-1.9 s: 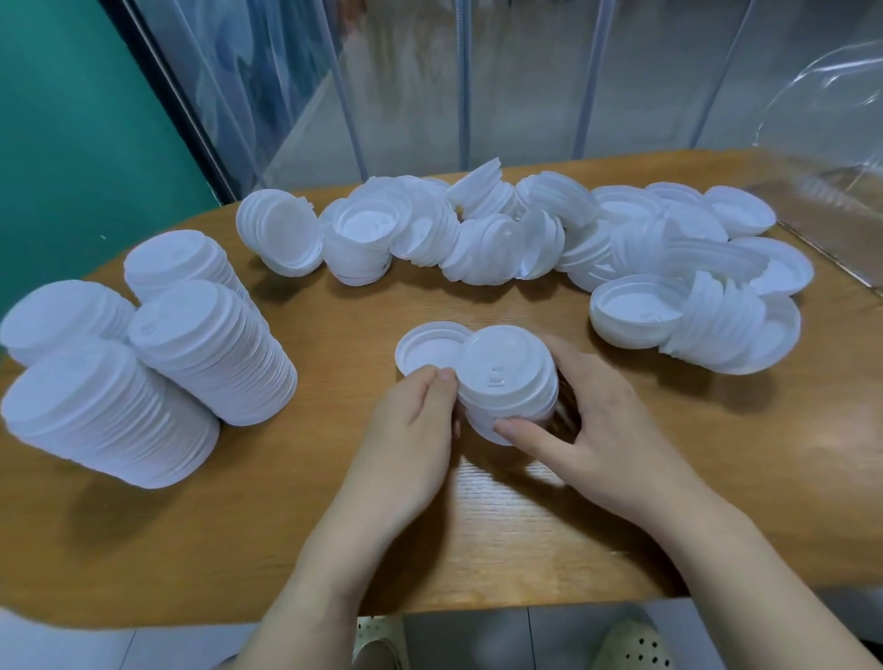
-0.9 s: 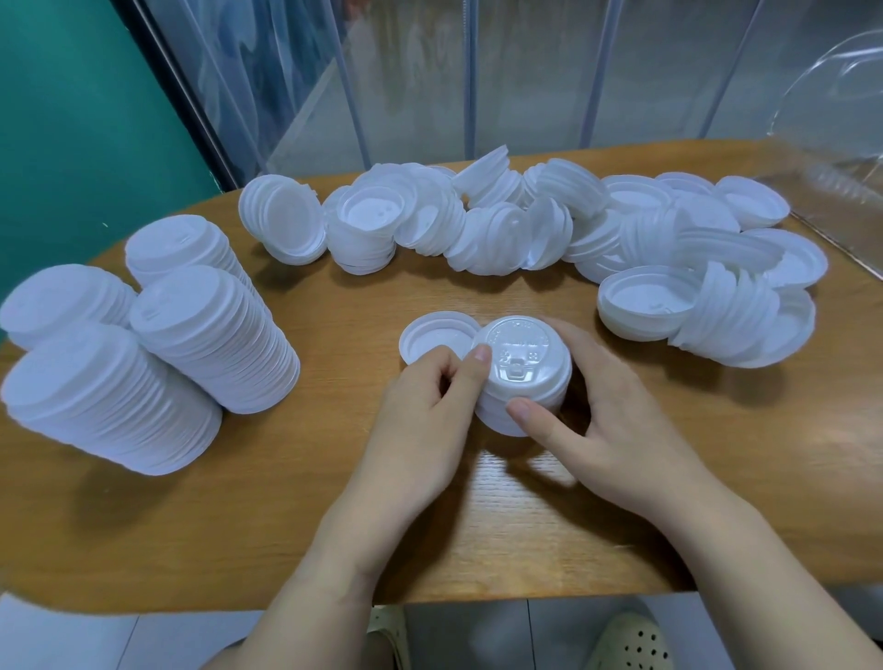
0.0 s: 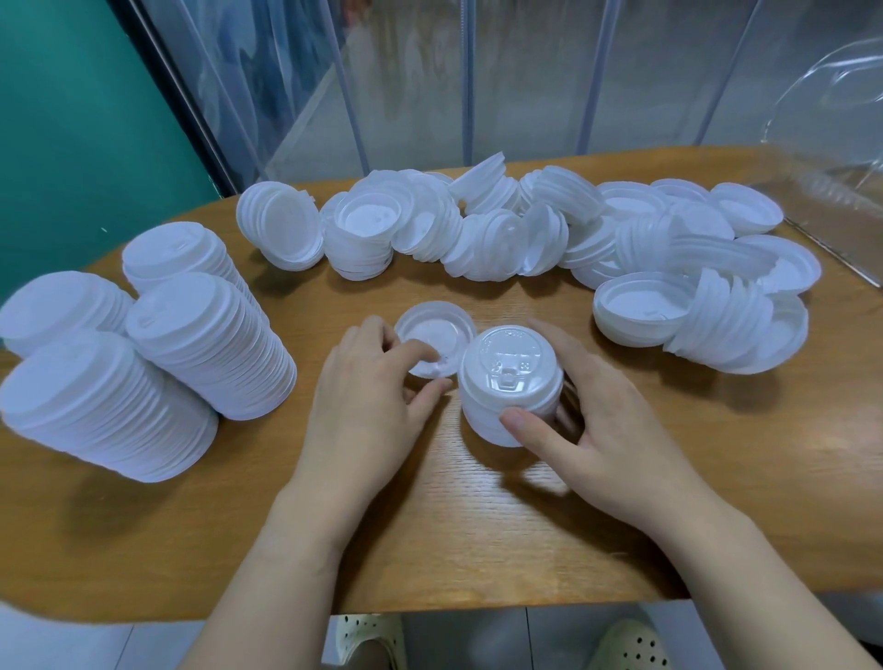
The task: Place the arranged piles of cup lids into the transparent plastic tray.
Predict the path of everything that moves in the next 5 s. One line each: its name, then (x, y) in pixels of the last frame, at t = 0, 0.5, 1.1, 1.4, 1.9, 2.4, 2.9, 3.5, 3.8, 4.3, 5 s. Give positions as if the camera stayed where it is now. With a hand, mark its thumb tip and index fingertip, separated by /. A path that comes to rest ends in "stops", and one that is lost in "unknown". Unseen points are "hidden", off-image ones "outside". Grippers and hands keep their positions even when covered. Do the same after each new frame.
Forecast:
short stack of white cup lids: (509, 391) (512, 393) (510, 394) (510, 394) (513, 393) (514, 395) (516, 392) (518, 392) (516, 394) (514, 393) (546, 401)
white cup lid: (435, 337) (434, 298) (499, 352) (503, 355) (512, 360) (513, 363) (523, 365) (528, 364) (519, 369) (521, 369) (560, 378)
left hand: (442, 385)/(432, 357) (419, 327)/(416, 338) (453, 354)/(475, 368) (448, 361)/(460, 390) (456, 347)/(459, 400) (463, 349)/(467, 361) (533, 410)/(503, 331) (534, 418)/(509, 326) (528, 418)/(500, 350) (538, 412)/(524, 342) (565, 413)/(548, 356)
right hand: (506, 418)/(517, 325) (506, 421)/(514, 338) (505, 419)/(511, 334) (505, 421)/(513, 334) (500, 435)/(525, 326) (513, 415)/(521, 329) (504, 426)/(523, 334) (505, 423)/(512, 355) (505, 426)/(516, 353) (505, 430)/(526, 324) (532, 439)/(540, 350)

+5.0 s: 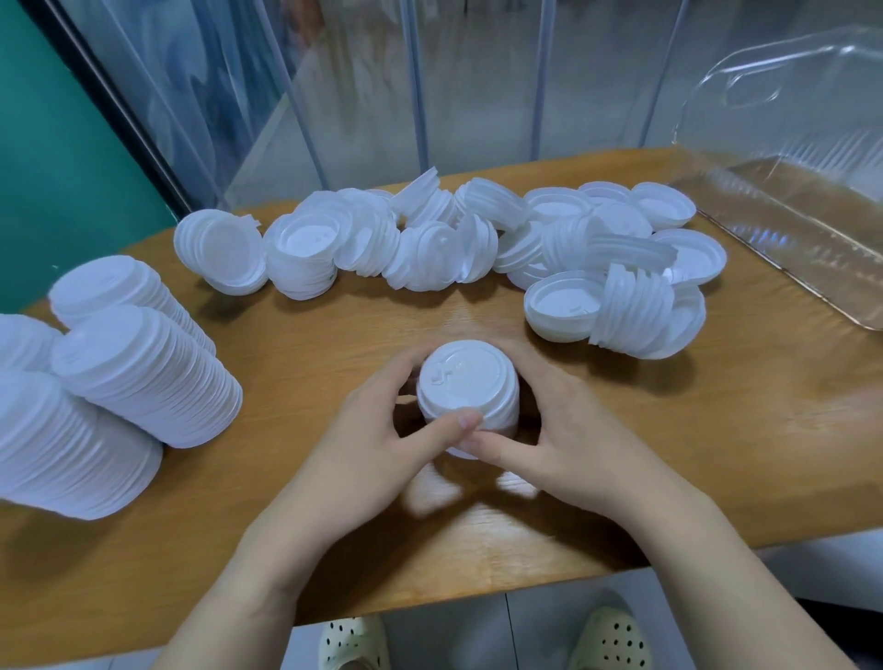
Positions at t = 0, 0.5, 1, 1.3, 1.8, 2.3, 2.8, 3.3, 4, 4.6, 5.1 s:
short stack of white cup lids: (468, 401) (556, 404) (556, 403) (541, 407) (537, 407) stops
white cup lid: (465, 377) (567, 384) (567, 384) (567, 384) (567, 384) hidden hidden hidden hidden hidden hidden
white cup lid: (566, 298) (573, 298) (552, 290) (522, 271) (441, 280) (507, 360) (519, 370) (537, 376) (531, 375) (531, 375) hidden
white cup lid: hidden hidden hidden (560, 305) (509, 408) (509, 408) (509, 408) (509, 408) (446, 390) (453, 300) (504, 349)
left hand: (480, 410)/(466, 357) (558, 322)/(561, 305) (536, 325)/(535, 315) (501, 265)/(486, 284) (428, 285)/(414, 310) (460, 349)/(468, 391) (467, 357)/(454, 407) (541, 400)/(538, 340) (447, 439)/(442, 425) (395, 283)/(405, 288) (454, 345)/(468, 351)
right hand: (455, 438)/(464, 352) (552, 466)/(559, 342) (538, 456)/(543, 345) (525, 455)/(532, 348) (517, 450)/(526, 349) (518, 448)/(524, 345) (516, 451)/(522, 345) (520, 459)/(537, 319) (522, 440)/(529, 339) (518, 441)/(528, 347) (519, 439)/(523, 335)

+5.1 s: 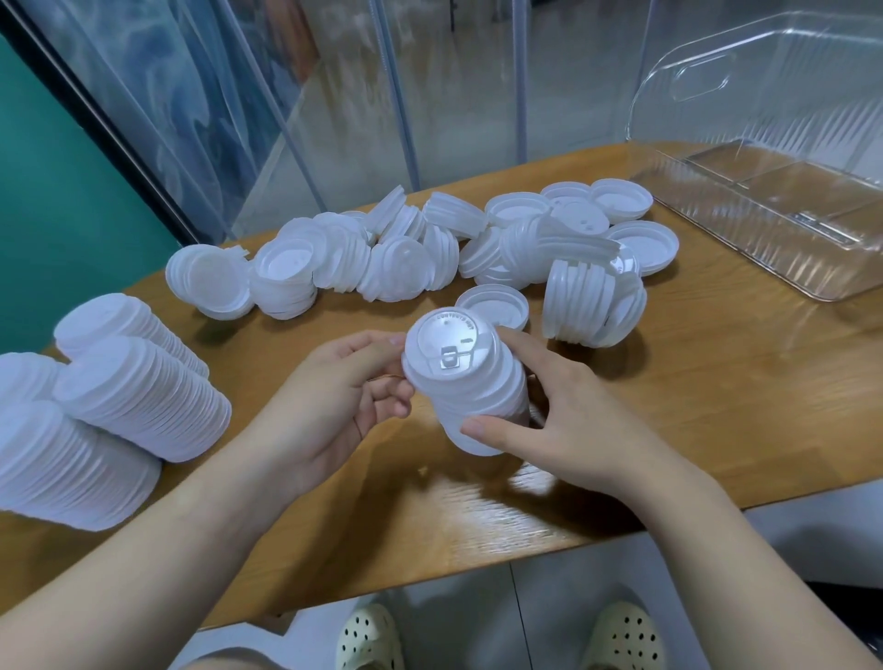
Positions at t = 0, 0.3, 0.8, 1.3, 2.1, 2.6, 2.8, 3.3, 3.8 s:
white cup lid: (450, 347) (463, 364) (470, 369) stops
white cup lid: (493, 307) (493, 307) (493, 307) (493, 307) (493, 308) (486, 309) (455, 303) (412, 330) (396, 347)
left hand: (406, 347)/(424, 352) (410, 358)/(425, 358) (482, 410)/(463, 336) (489, 407)/(475, 336) (466, 344)/(484, 311) (465, 340)/(470, 340) (444, 328)/(438, 325) (398, 368)/(397, 367) (392, 382)/(384, 374)
right hand: (463, 428)/(466, 333) (464, 432)/(468, 337) (466, 447)/(469, 346) stops

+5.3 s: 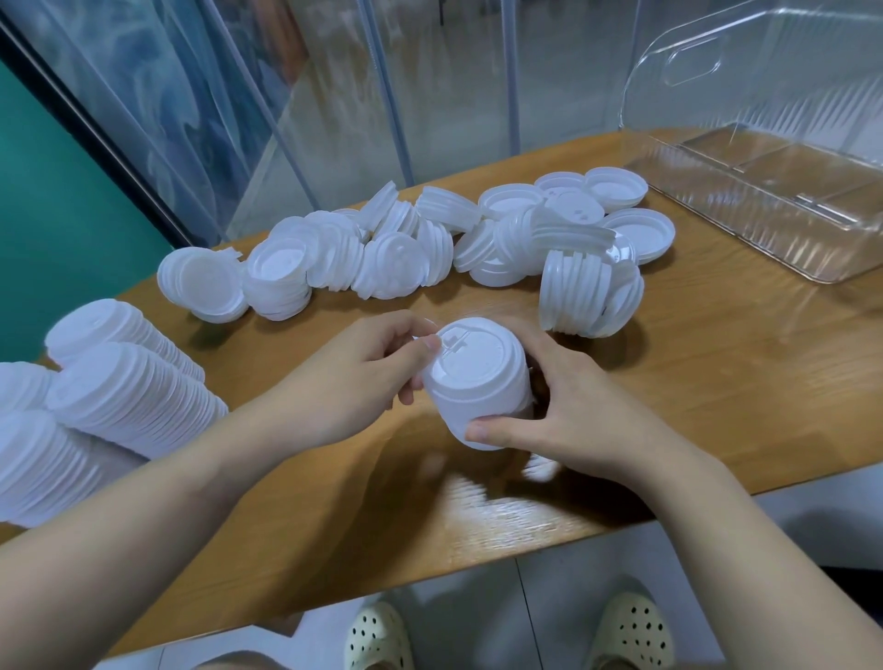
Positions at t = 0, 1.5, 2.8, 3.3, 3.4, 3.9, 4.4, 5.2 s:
white cup lid: hidden (397, 338) (447, 355) (463, 351) stops
left hand: (432, 338)/(445, 356) (391, 356)/(389, 350) (401, 310)/(413, 339) (479, 400)/(453, 329) (479, 397)/(456, 334) (487, 398)/(470, 324) (495, 389)/(480, 329) (548, 278)/(540, 286)
right hand: (467, 438)/(469, 325) (471, 431)/(480, 298) (461, 426)/(460, 328) (462, 425)/(458, 334) (463, 425)/(458, 334) (459, 437)/(468, 307) (459, 420)/(465, 317) (467, 428)/(486, 305)

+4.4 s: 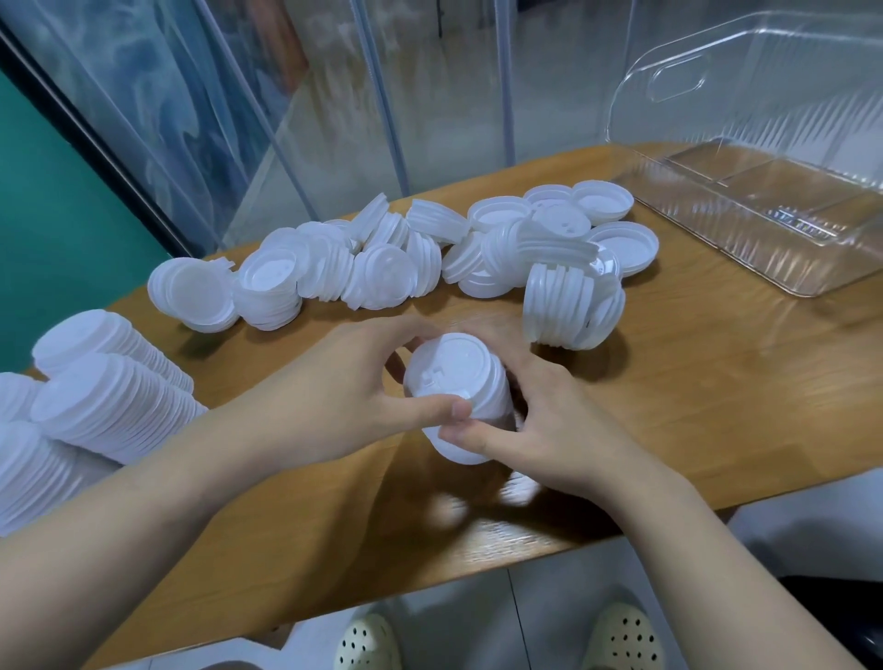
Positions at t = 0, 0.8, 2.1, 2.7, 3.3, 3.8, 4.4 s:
white cup lid: (533, 304) (536, 300) (426, 322) (375, 357) (353, 349) (299, 295) (429, 347)
white cup lid: hidden hidden hidden (377, 367) (373, 370) (351, 372) hidden
left hand: (472, 403)/(461, 342) (532, 291)/(524, 299) (429, 299)/(419, 311) (358, 354)/(364, 366) (350, 375)/(348, 382) (319, 263)/(306, 250) (409, 343)/(398, 323)
right hand: (438, 434)/(446, 331) (446, 442)/(469, 319) (448, 439)/(456, 340) (440, 440)/(448, 345) stops

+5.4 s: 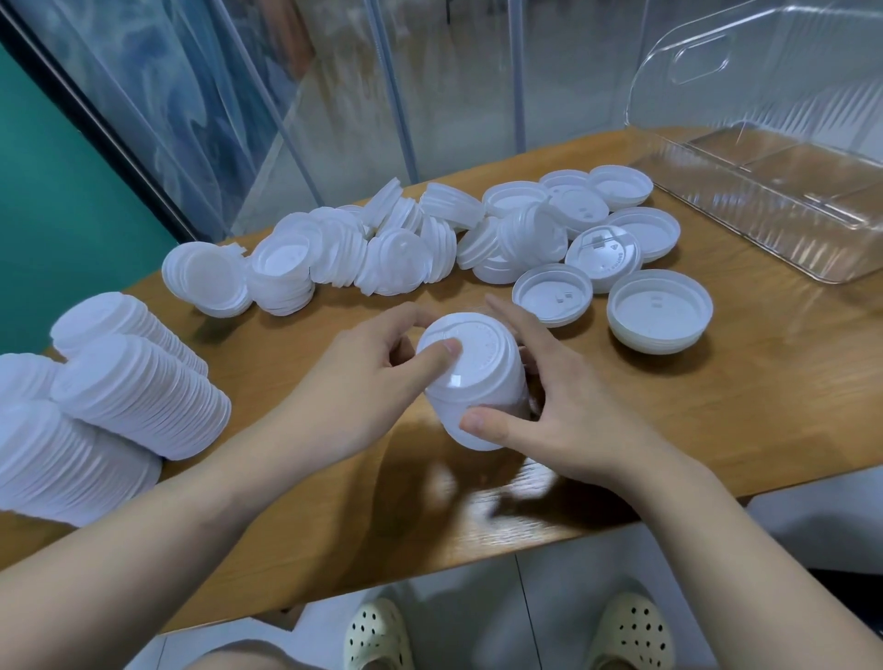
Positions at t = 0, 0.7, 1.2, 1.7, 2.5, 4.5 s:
white cup lid: hidden (367, 351) (374, 299) (457, 338) (472, 344) (474, 339)
white cup lid: (552, 294) (552, 294) (552, 294) (552, 294) (552, 294) (501, 277)
left hand: (458, 335)/(464, 335) (363, 388)/(358, 380) (345, 281)/(350, 309) (413, 321)/(431, 351) (418, 308)/(425, 347) (483, 311)/(469, 310)
right hand: (460, 427)/(478, 294) (459, 406)/(461, 317) (457, 403)/(459, 315) (454, 407)/(459, 319) (462, 420)/(477, 288) (478, 396)/(472, 302)

